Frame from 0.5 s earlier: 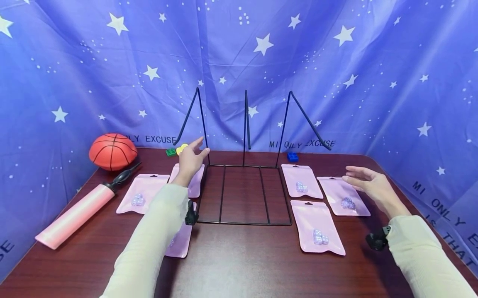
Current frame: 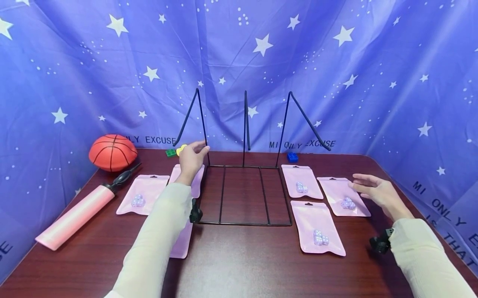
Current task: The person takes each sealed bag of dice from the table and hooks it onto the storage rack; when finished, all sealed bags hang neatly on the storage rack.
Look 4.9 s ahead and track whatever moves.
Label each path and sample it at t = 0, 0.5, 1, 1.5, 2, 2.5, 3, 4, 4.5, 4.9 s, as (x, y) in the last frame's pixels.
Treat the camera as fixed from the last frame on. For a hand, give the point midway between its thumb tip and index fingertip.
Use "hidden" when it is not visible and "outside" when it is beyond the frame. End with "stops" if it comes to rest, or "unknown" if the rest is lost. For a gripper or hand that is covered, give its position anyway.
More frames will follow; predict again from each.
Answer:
pink sealed bag of dice: (343, 197) (343, 197) (344, 197) (348, 192) (353, 177) (335, 168) (328, 184) (319, 164) (308, 151) (303, 142)
right hand: (354, 181) (357, 188) (356, 190) (360, 191) (365, 172) (352, 163) (349, 178) (340, 160) (328, 148) (322, 137)

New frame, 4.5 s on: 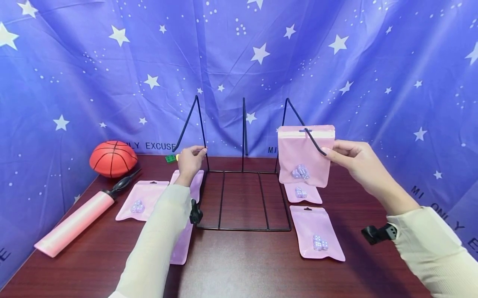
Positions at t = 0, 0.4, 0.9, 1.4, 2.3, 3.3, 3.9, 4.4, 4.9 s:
pink sealed bag of dice: (305, 156) (300, 146) (294, 137) (290, 131) (287, 127) stops
right hand: (324, 152) (318, 142) (311, 133) (306, 126) (305, 123) (332, 144) (331, 193) (328, 216) (326, 218)

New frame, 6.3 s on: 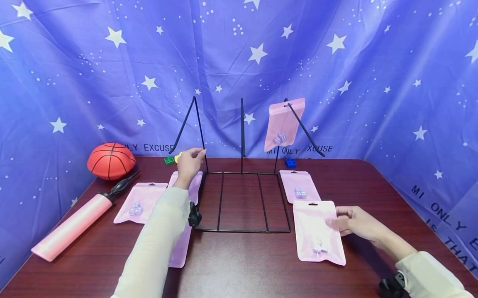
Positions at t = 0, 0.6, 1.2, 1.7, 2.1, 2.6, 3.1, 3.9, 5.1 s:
pink sealed bag of dice: (318, 233) (323, 220) (330, 190) (327, 179) (318, 176) (312, 171) (306, 161) (296, 145) (288, 132)
right hand: (331, 222) (338, 209) (348, 181) (346, 170) (338, 167) (332, 163) (325, 152) (313, 138) (306, 125)

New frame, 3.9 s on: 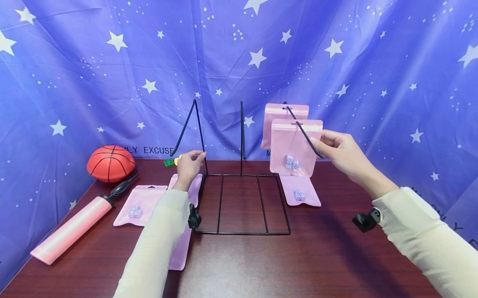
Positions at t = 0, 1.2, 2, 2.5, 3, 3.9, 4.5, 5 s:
pink sealed bag of dice: (295, 147) (287, 134) (285, 131) stops
right hand: (312, 140) (305, 127) (302, 124) (302, 123) (310, 124) (323, 166) (312, 181) (309, 187)

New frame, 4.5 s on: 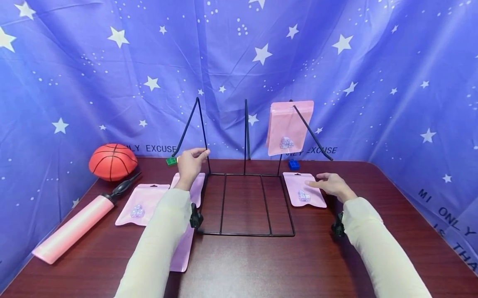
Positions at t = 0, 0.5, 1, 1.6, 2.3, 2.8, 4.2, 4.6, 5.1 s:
pink sealed bag of dice: (304, 190) (305, 189) (311, 189) (318, 183) (325, 176) (317, 181) (250, 177) (249, 169) (249, 161)
right hand: (317, 181) (314, 188) (322, 185) (331, 174) (337, 168) (330, 174) (268, 170) (266, 162) (265, 153)

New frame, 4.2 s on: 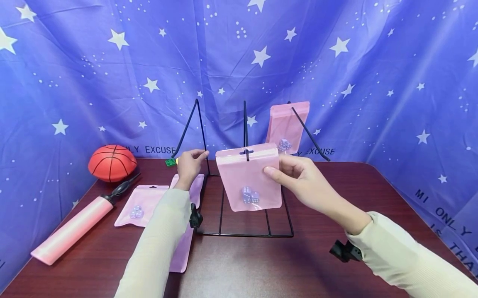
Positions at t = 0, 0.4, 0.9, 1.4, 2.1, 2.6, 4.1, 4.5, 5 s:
pink sealed bag of dice: (249, 177) (247, 169) (247, 162) (247, 152) (245, 146) (245, 139) (244, 129) stops
right hand: (267, 171) (264, 163) (264, 154) (266, 149) (262, 142) (262, 137) (259, 124) (260, 125) (271, 123)

